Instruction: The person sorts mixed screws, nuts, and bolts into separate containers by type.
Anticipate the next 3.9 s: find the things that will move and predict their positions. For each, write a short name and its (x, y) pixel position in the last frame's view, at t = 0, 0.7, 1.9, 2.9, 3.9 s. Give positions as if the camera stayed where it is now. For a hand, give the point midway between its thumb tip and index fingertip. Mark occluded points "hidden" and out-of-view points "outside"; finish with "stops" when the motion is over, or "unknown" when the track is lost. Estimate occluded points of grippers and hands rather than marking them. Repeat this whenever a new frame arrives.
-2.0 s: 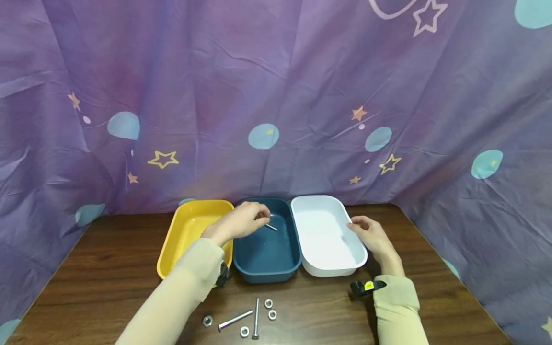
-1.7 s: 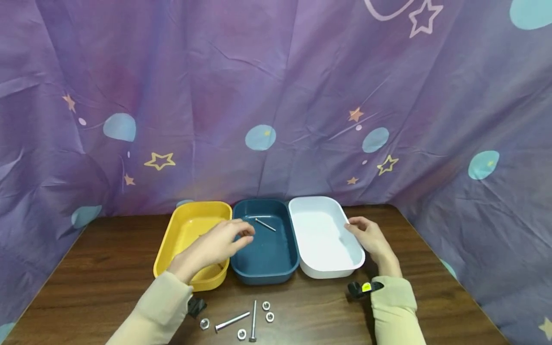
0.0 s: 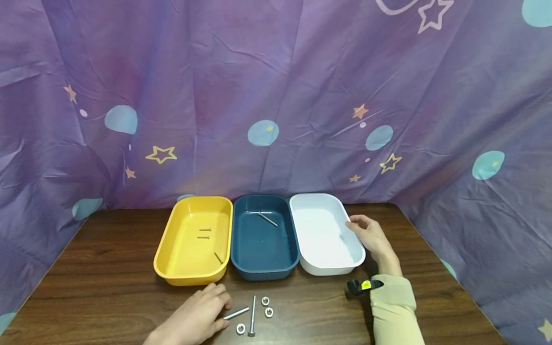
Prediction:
long silver bolt: (234, 314) (236, 312) (251, 276) (262, 228) (265, 228)
left hand: (239, 315) (238, 310) (255, 273) (267, 226) (275, 216)

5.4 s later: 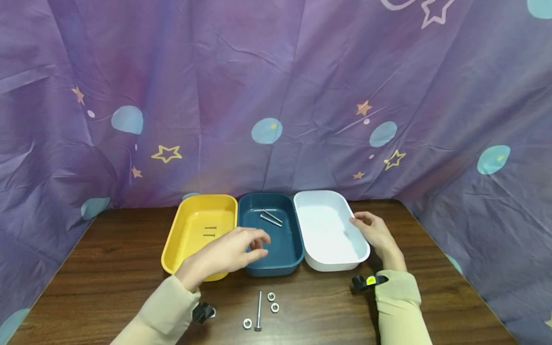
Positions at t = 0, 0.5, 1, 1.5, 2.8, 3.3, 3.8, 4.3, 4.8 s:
long silver bolt: (260, 310) (260, 310) (260, 310) (261, 311) (264, 286) (267, 253) (269, 227) (266, 222) (268, 222)
left hand: (278, 247) (281, 279) (273, 297) (269, 306) (269, 288) (272, 256) (271, 233) (273, 221) (276, 219)

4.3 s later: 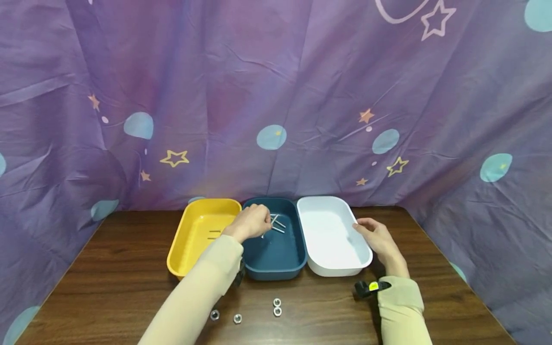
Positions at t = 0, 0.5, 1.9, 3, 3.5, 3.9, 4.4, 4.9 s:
left hand: (277, 225) (279, 223) (276, 233) (238, 299) (226, 317) stops

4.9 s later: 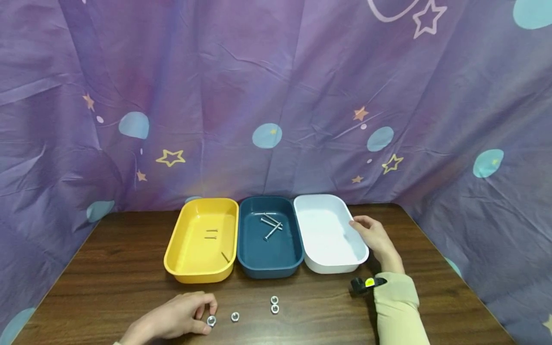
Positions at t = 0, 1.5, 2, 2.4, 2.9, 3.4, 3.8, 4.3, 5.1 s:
silver hex nut: (211, 320) (279, 271) (310, 249) (316, 233) (320, 221) (306, 237) stops
left hand: (222, 319) (286, 271) (317, 248) (322, 234) (328, 222) (325, 212) (319, 216) (298, 238) (257, 300)

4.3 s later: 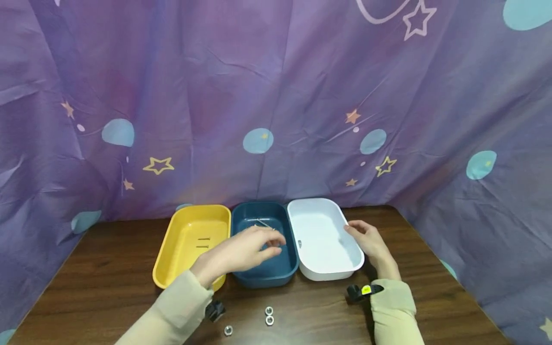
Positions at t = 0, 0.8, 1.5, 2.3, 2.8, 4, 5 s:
silver hex nut: (229, 331) (229, 331) (229, 331) (234, 322) (253, 303) (298, 238) (312, 221)
left hand: (292, 246) (251, 311) (242, 324) (244, 322) (262, 303) (305, 238) (323, 214)

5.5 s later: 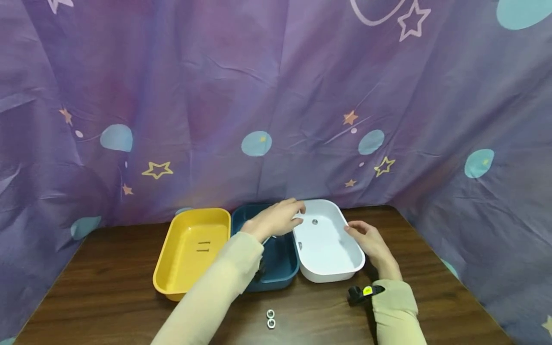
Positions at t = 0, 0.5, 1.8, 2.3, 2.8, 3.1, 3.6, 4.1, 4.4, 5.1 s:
silver hex nut: (270, 313) (270, 313) (270, 313) (274, 316) (276, 316) (275, 316) (280, 313) (285, 295) (293, 279) (311, 249)
left hand: (312, 216) (294, 246) (279, 311) (283, 315) (283, 312) (282, 312) (288, 310) (292, 293) (300, 277) (316, 247)

